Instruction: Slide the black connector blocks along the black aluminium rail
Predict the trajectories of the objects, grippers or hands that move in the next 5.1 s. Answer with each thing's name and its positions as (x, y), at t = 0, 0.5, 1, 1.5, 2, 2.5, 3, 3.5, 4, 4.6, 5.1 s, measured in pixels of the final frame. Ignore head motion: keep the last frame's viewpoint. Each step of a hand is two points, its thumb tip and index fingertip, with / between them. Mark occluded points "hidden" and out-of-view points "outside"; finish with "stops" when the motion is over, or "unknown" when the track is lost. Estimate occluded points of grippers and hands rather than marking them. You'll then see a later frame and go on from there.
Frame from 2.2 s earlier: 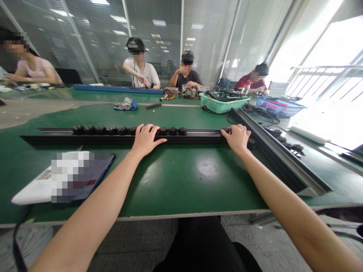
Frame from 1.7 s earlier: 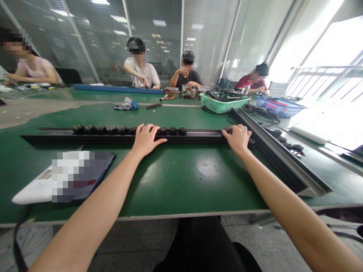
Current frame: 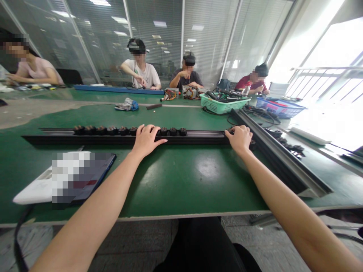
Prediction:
right hand: (227, 130)/(230, 132) (228, 130)/(231, 132) (228, 131)/(232, 132) (228, 130)/(232, 132) (230, 131)/(234, 132) (231, 131)/(235, 132) (232, 131)/(236, 132) (233, 130)/(236, 133) stops

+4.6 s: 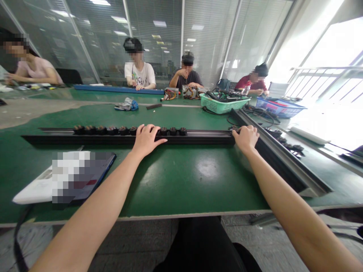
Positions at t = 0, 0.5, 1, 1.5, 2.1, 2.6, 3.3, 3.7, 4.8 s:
right hand: (234, 130)/(238, 132) (235, 131)/(239, 132) (236, 131)/(240, 131) (239, 131)/(243, 131) (243, 135)/(241, 132) (215, 131)/(213, 129) (180, 131)/(181, 130) stops

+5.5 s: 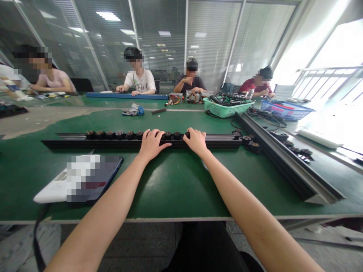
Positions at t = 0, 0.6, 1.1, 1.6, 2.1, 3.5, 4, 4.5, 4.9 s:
black connector block: (187, 135) (188, 135) (188, 135) (189, 135) (192, 135) (193, 135) stops

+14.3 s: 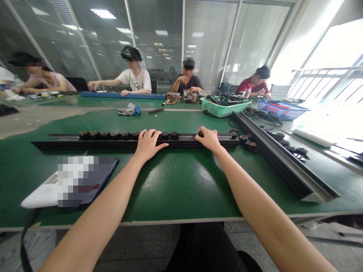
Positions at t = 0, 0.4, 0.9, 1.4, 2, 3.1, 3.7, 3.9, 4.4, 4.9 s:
black connector block: (201, 134) (201, 134) (202, 134) (203, 134) (204, 133) (206, 134) (207, 134) stops
right hand: (197, 135)/(198, 135) (197, 134)/(198, 134) (198, 133)/(199, 134) (200, 133)/(200, 133) (201, 133)/(201, 134) (203, 133)/(203, 134) (205, 133)/(205, 134) stops

